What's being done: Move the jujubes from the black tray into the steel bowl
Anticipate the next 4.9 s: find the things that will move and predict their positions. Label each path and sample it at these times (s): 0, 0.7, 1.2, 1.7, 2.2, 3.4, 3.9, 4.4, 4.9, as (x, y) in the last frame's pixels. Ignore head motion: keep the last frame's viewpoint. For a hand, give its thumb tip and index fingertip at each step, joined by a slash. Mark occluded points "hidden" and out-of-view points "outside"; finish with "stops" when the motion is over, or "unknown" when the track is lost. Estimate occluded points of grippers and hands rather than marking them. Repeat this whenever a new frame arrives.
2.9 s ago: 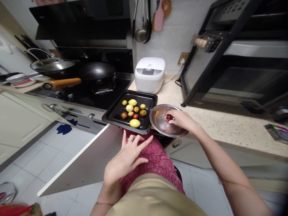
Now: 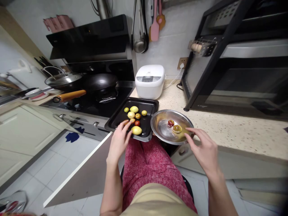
brown mottled jujube: hidden (126, 121) (162, 121) (165, 124) stops
yellow and brown jujube: (132, 121) (132, 121) (132, 121) (132, 121) (138, 116) (129, 117) (161, 126) (164, 130) (165, 129)
left hand: (132, 130)/(133, 121) (129, 123)/(128, 119) (163, 125)/(164, 120) (164, 128)/(165, 121) (142, 117)/(143, 116) (133, 120)/(133, 116) (163, 130)/(162, 126) (164, 132)/(163, 127) (165, 141)/(164, 134)
right hand: (187, 134)/(185, 130) (185, 143)/(182, 141) (185, 144)/(182, 141) (185, 144)/(183, 142) (185, 144)/(183, 142) (185, 144)/(182, 141) (185, 143)/(181, 140) (185, 143)/(181, 140) (186, 141)/(182, 138)

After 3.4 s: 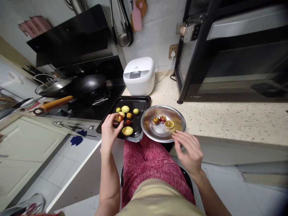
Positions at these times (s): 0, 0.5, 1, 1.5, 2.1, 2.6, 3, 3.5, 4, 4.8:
yellow and brown jujube: (119, 118) (154, 123) (157, 127) stops
glossy red jujube: (128, 122) (128, 122) (128, 122) (128, 122) (131, 123) (133, 123) (138, 123) (157, 137) (163, 130) (164, 125)
left hand: (122, 121)/(122, 117) (154, 127)/(153, 124) (157, 129)/(154, 125) (154, 140)/(153, 133) (134, 127)/(131, 122) (134, 126)/(134, 120) (141, 127)/(139, 119) (157, 143)/(159, 129) (158, 142)/(160, 130) (157, 141)/(163, 134)
right hand: (176, 140)/(172, 138) (175, 140)/(171, 137) (176, 140)/(171, 137) (177, 137)/(172, 134) (179, 137)/(174, 133) (181, 138)/(176, 135) (174, 141)/(170, 137) (163, 143)/(159, 136) (164, 134)/(160, 126) (165, 127)/(161, 126)

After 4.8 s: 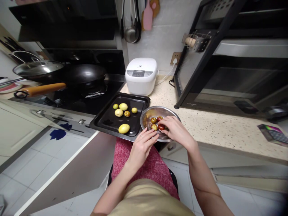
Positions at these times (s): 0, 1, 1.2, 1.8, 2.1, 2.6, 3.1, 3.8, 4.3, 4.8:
orange speckled jujube: (127, 113) (127, 113) (128, 113) (133, 108) (157, 120) (157, 121) (159, 123) stops
small green jujube: (116, 106) (116, 106) (116, 106) (116, 106) (116, 106) (116, 106) (116, 106) (116, 106) (119, 104) (151, 122)
left hand: (155, 142)/(162, 136) (125, 115)/(129, 112) (126, 116)/(129, 111) (135, 113)/(135, 107) (156, 124)/(159, 118) (157, 125)/(158, 120) (157, 123)/(157, 119) (116, 108)/(119, 107) (121, 107)/(124, 104) (150, 125)/(154, 123)
right hand: (162, 129)/(158, 127) (174, 137)/(171, 134) (176, 137)/(174, 135) (175, 138)/(174, 133) (176, 141)/(174, 135) (176, 143)/(174, 138) (175, 144)/(173, 138) (173, 144)/(170, 137) stops

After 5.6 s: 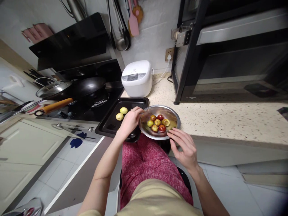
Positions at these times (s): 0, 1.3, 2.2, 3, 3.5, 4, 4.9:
small yellow-green jujube: hidden (138, 114) (160, 132) (167, 125) stops
left hand: (140, 114)/(146, 114) (138, 118)/(141, 115) (161, 137)/(162, 127) (159, 142)/(162, 135) (158, 141)/(162, 135) (158, 142)/(162, 135) (128, 131)/(125, 125)
right hand: (171, 140)/(167, 134) (171, 139)/(166, 133) (166, 136)/(160, 127) (168, 126)/(161, 123) (170, 127)/(162, 123) (167, 126)/(162, 127) (165, 136)/(161, 131)

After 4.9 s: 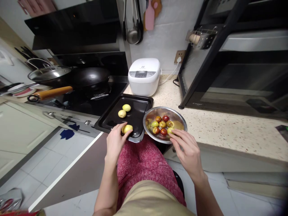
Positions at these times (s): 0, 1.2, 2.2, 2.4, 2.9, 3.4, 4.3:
large yellow oval fruit: (127, 129) (163, 117) stops
large pale yellow fruit: (122, 113) (122, 113) (123, 113) (123, 114) (124, 118) (150, 122) (159, 122)
left hand: (131, 130)/(128, 123) (166, 121)/(168, 115) (128, 114)/(126, 107) (126, 117)/(124, 111) (126, 121)/(124, 115) (153, 127)/(150, 120) (160, 127)/(158, 117)

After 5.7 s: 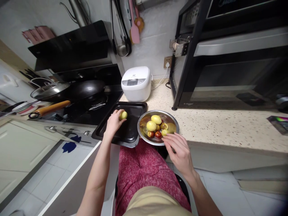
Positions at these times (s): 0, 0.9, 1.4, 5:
yellow and brown jujube: (151, 134) hidden hidden (140, 121)
glossy red jujube: (158, 134) (158, 134) (158, 134) (145, 119)
small yellow-green jujube: (165, 132) (165, 132) (165, 132) (151, 115)
large yellow oval fruit: (156, 119) (156, 119) (156, 119) (138, 106)
large pale yellow fruit: (151, 126) (152, 126) (152, 126) (136, 115)
large yellow-green fruit: (123, 115) (163, 129) (163, 127) (144, 110)
steel bowl: (158, 128) (158, 128) (158, 128) (141, 113)
left hand: (125, 120)/(125, 112) (161, 135)/(167, 124) (156, 133)/(159, 119) (60, 164)/(69, 149)
right hand: (166, 143)/(160, 140) (166, 137)/(167, 128) (162, 130)/(164, 123) (152, 113)/(149, 114)

